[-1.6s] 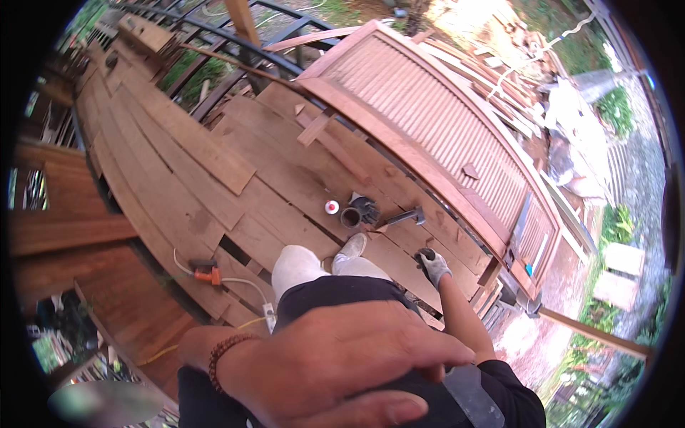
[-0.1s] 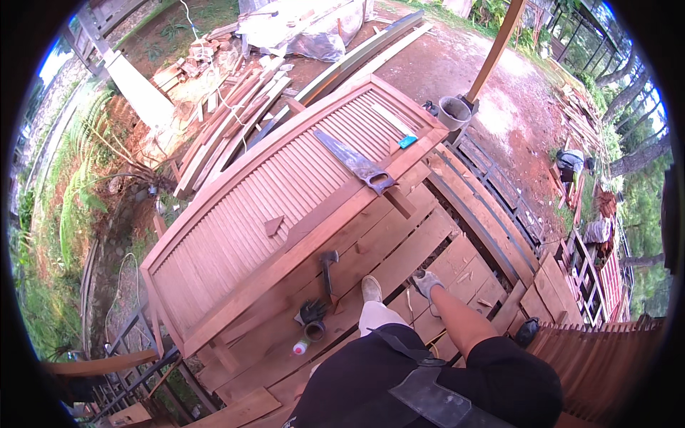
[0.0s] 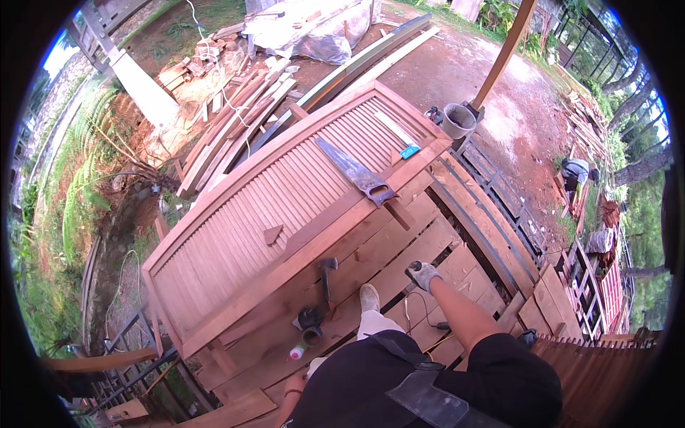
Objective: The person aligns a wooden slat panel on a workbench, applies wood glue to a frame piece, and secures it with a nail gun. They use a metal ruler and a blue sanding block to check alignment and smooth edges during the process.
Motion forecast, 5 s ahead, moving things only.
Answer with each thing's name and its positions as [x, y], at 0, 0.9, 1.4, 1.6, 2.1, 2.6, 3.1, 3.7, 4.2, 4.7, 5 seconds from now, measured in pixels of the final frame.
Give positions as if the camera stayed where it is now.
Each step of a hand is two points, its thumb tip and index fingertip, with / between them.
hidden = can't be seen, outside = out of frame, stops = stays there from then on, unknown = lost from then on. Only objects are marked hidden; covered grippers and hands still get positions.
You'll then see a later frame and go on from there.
green and white glue bottle with red nozzle: [299, 350] [299, 350] [296, 346] [292, 354] [355, 297] [419, 183] [430, 191] [411, 166] [412, 118] [421, 68] [397, 71]
mitered wooden frame piece: [413, 110] [413, 110] [413, 110] [413, 110] [413, 110] [413, 110] [401, 106] [384, 131] [379, 138] stops
left hand: [309, 376]/[304, 373] [342, 376]/[344, 378] [303, 350]/[303, 362] [297, 357]/[299, 364] [351, 334]/[341, 320] [422, 221]/[411, 217] [438, 228]/[424, 224] [416, 201]/[405, 201] [399, 139]/[413, 144] [402, 174]/[386, 167] [404, 178]/[387, 169]
right hand: [406, 269]/[410, 269] [406, 295]/[401, 281] [414, 313]/[398, 298] [412, 321]/[398, 306] [381, 320]/[370, 294] [427, 189]/[427, 179] [422, 136]/[428, 122] [415, 167]/[420, 148] [420, 155]/[413, 138] [425, 74]/[429, 67] [397, 74]/[400, 70]

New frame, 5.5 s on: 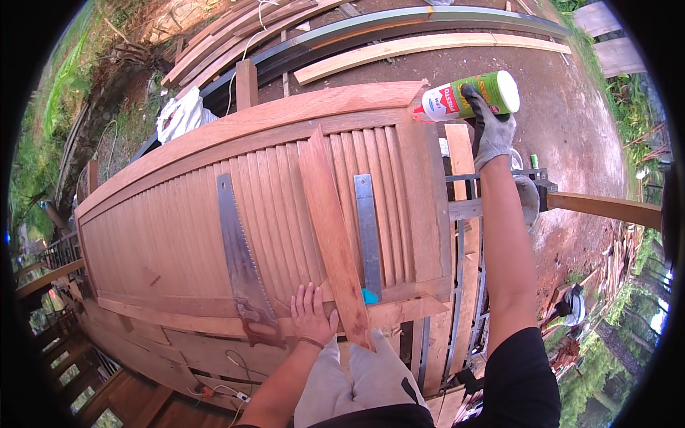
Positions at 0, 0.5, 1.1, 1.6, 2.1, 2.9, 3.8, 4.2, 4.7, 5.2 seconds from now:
green and white glue bottle with red nozzle: [469, 97] [474, 105] [483, 123] [489, 157] [492, 210] [487, 285] [480, 352] [513, 372] [496, 391] [491, 393]
mitered wooden frame piece: [333, 238] [333, 238] [333, 238] [333, 238] [333, 238] [333, 238] [330, 251] [375, 305] [376, 331] [372, 333]
left hand: [334, 310]/[318, 288] [333, 311]/[318, 287] [332, 311]/[316, 287] [332, 309]/[316, 286] [331, 305]/[315, 281] [330, 298]/[315, 277] [335, 263]/[336, 246] [354, 356]/[350, 328] [345, 368]/[341, 344] [345, 368]/[341, 346]
right hand: [468, 94]/[480, 88] [480, 93]/[489, 95] [490, 113]/[499, 114] [499, 150]/[507, 152] [504, 207]/[512, 204] [498, 286]/[503, 282] [495, 369]/[491, 344] [523, 402]/[533, 370] [491, 420]/[530, 388] [488, 421]/[527, 389]

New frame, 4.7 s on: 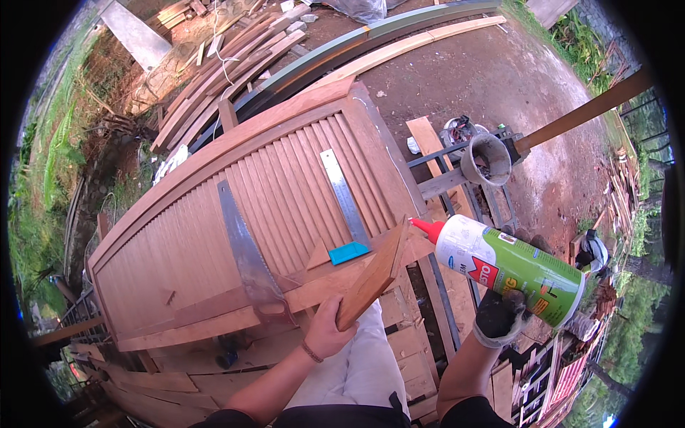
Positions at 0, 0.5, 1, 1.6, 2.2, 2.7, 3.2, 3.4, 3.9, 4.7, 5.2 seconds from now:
green and white glue bottle with red nozzle: [503, 267] [497, 271] [492, 280] [487, 297] [484, 293] [466, 297] [466, 323] [453, 327] [456, 326] [463, 329] [464, 321]
mitered wooden frame piece: [374, 277] [371, 280] [370, 275] [368, 272] [312, 259] [291, 238] [274, 230] stops
left hand: [355, 324]/[344, 297] [355, 325]/[345, 299] [354, 323]/[343, 296] [353, 322]/[342, 296] [329, 289]/[322, 268] [306, 278]/[307, 267] [243, 191]/[265, 210] [253, 196]/[273, 214] [254, 195]/[274, 213] [251, 189]/[270, 208] [245, 189]/[266, 206]
right hand: [514, 297]/[543, 257] [511, 298]/[538, 256] [511, 309]/[525, 266] [501, 332]/[522, 275] [515, 308]/[502, 272] [495, 312]/[485, 278] [495, 349]/[504, 292] [480, 351]/[491, 292] [485, 350]/[492, 295] [481, 356]/[496, 299] [480, 342]/[488, 293]

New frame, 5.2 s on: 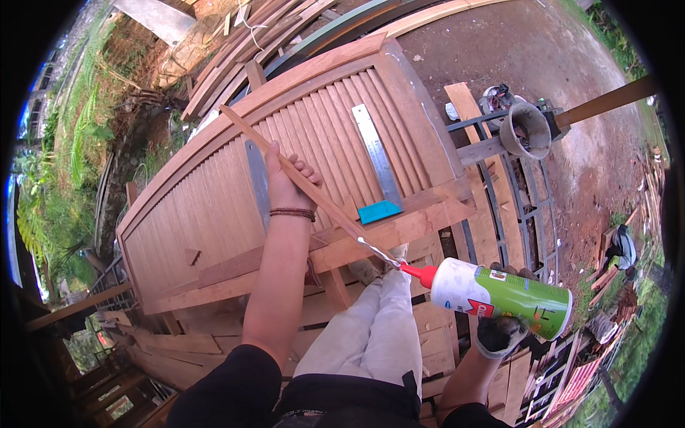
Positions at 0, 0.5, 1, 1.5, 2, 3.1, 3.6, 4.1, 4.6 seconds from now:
green and white glue bottle with red nozzle: [496, 296] [411, 238] [318, 218] [323, 213] stops
mitered wooden frame piece: [304, 184] [238, 215] [237, 208] [392, 131] [428, 110] [423, 118] [425, 124] [425, 125] [422, 118]
left hand: [269, 141]/[291, 159] [212, 192]/[233, 194] [243, 211]/[253, 202] [407, 169]/[413, 158] [416, 122]/[393, 101] [410, 117]/[433, 111] [403, 116]/[429, 109] [403, 116]/[429, 109] [424, 107]/[400, 78]
right hand: [510, 324]/[523, 268] [411, 230]/[415, 217] [320, 229]/[336, 194] [394, 217]/[415, 179] [440, 174]/[463, 144] [434, 162]/[453, 141] [472, 198]/[469, 189] [466, 207]/[467, 192] [438, 205]/[465, 175]

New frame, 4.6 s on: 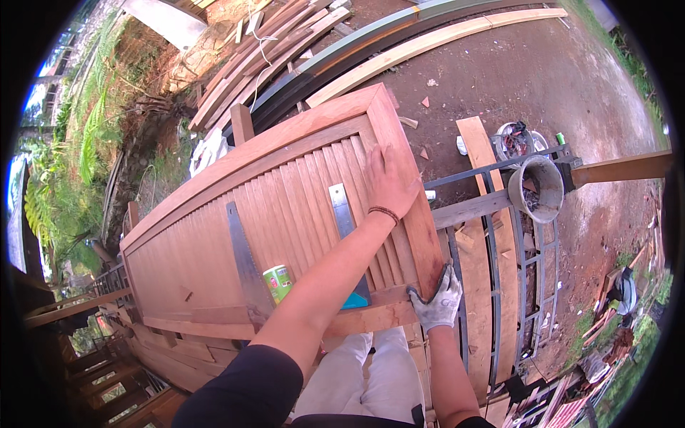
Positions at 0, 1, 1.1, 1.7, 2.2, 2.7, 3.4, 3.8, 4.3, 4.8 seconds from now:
mitered wooden frame piece: [412, 196] [413, 195] [412, 198] [412, 206] [402, 201] [409, 192] [420, 197] [423, 203] [420, 207] [418, 200]
metal try square with blue handle: [347, 230] [347, 230] [347, 230] [347, 230] [347, 230] [347, 230] [347, 230] [347, 230] [380, 236] [400, 236]
left hand: [416, 182]/[391, 146] [421, 179]/[385, 145] [419, 179]/[382, 145] [417, 174]/[381, 141] [401, 162]/[367, 134] [418, 179]/[383, 145] [440, 230]/[397, 205] [381, 258]/[356, 249] [396, 274]/[384, 278] [413, 276]/[402, 278]
right hand: [415, 290]/[449, 264] [422, 288]/[449, 264] [441, 270]/[455, 252] [413, 208]/[427, 202] [406, 203]/[419, 203] [417, 213]/[431, 207] [432, 124]/[424, 131] [418, 193]/[417, 182] [429, 215]/[427, 209] [431, 216]/[426, 208]

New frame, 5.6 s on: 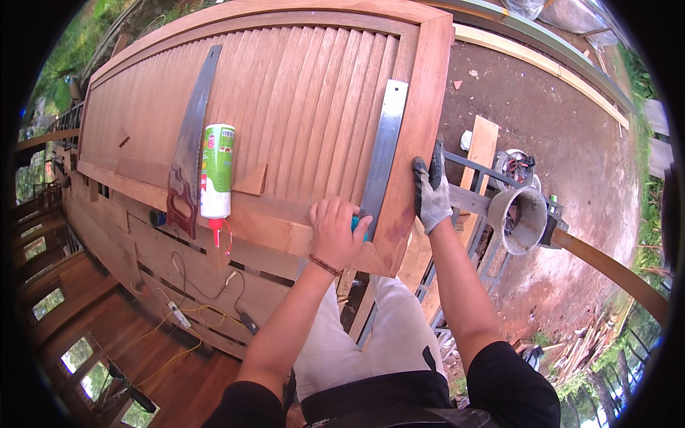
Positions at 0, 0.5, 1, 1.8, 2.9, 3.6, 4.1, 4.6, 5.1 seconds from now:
right hand: [419, 163]/[435, 140] [420, 157]/[439, 136] [418, 164]/[436, 142] [410, 65]/[453, 67] [404, 61]/[455, 59] [410, 162]/[436, 146] [398, 203]/[418, 182] [390, 210]/[415, 187] [393, 210]/[414, 188]

